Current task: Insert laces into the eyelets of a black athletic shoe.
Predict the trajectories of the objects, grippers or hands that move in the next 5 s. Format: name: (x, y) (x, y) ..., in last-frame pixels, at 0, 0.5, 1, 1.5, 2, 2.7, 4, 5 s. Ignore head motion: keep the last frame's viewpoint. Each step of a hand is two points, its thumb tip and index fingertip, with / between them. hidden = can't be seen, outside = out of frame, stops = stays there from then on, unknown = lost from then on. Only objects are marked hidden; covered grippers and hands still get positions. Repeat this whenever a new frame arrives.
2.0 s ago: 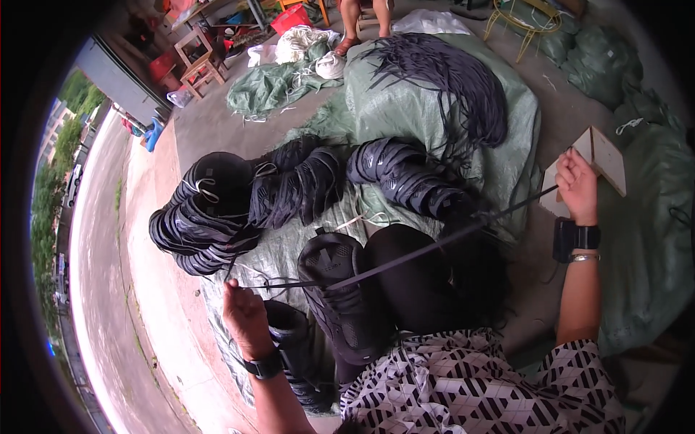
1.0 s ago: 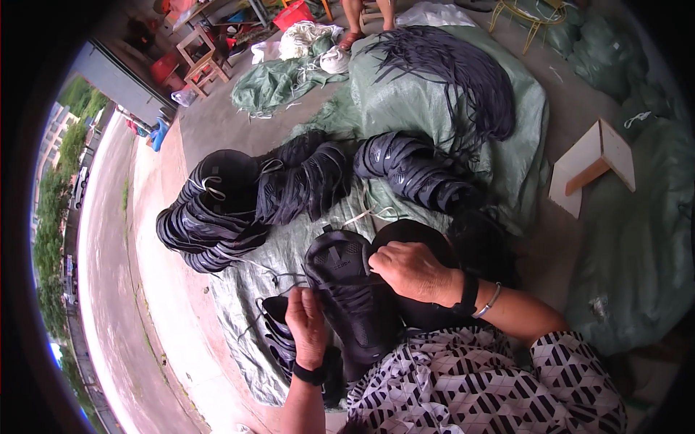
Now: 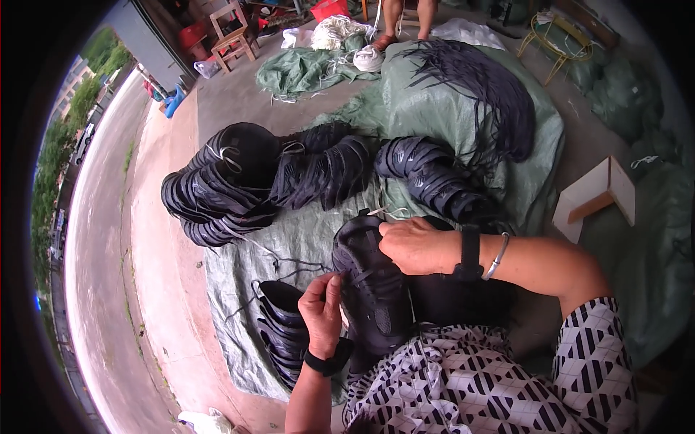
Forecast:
black shoelace: (375, 279) (370, 275) (376, 278) (372, 277) (393, 268) (376, 259) (371, 272) (371, 274)
left hand: (336, 277)/(341, 283) (348, 274)/(350, 282) (350, 267)/(345, 276) (349, 268)/(338, 247) (355, 282)/(350, 251) (297, 232)/(307, 233) (344, 277)/(332, 273) (290, 258)/(298, 259)
right hand: (399, 256)/(399, 252) (375, 177)/(371, 185) (365, 263)/(358, 258) (363, 264)/(359, 259) (469, 150)/(474, 162) (488, 164)/(474, 165) (404, 253)/(411, 253) (396, 251)/(398, 248)

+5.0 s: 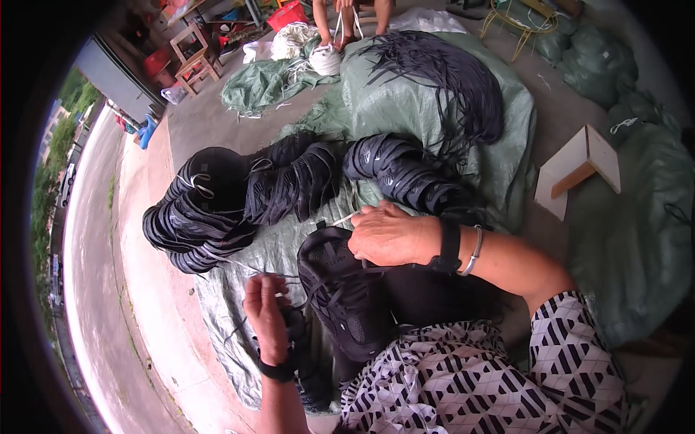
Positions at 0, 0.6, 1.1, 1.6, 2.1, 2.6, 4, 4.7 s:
black athletic shoe upper: (343, 291) (348, 290) (342, 292) (333, 296) (337, 298) (336, 298) (325, 299) (330, 312)
black shoelace: (343, 283) (354, 278) (347, 285) (343, 286) (343, 287) (347, 284) (311, 288) (325, 306)
left hand: (263, 277)/(271, 277) (306, 279)/(311, 283) (307, 281)/(318, 291) (314, 279)/(322, 295) (321, 274)/(318, 284) (313, 271)/(322, 286) (276, 270)/(289, 257) (277, 259)/(301, 256)
right hand: (366, 256)/(369, 253) (352, 166)/(360, 174) (377, 264)/(388, 257) (353, 249)/(355, 245) (330, 267)/(323, 263) (344, 249)/(344, 244) (373, 264)/(371, 259) (313, 242)/(314, 255)

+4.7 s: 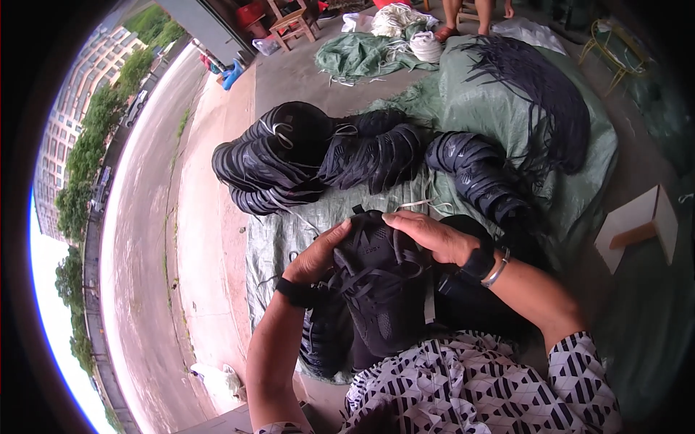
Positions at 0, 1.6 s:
left hand: (344, 220)/(367, 224) (397, 228)/(413, 242)
right hand: (384, 213)/(379, 227) (443, 262)/(440, 246)

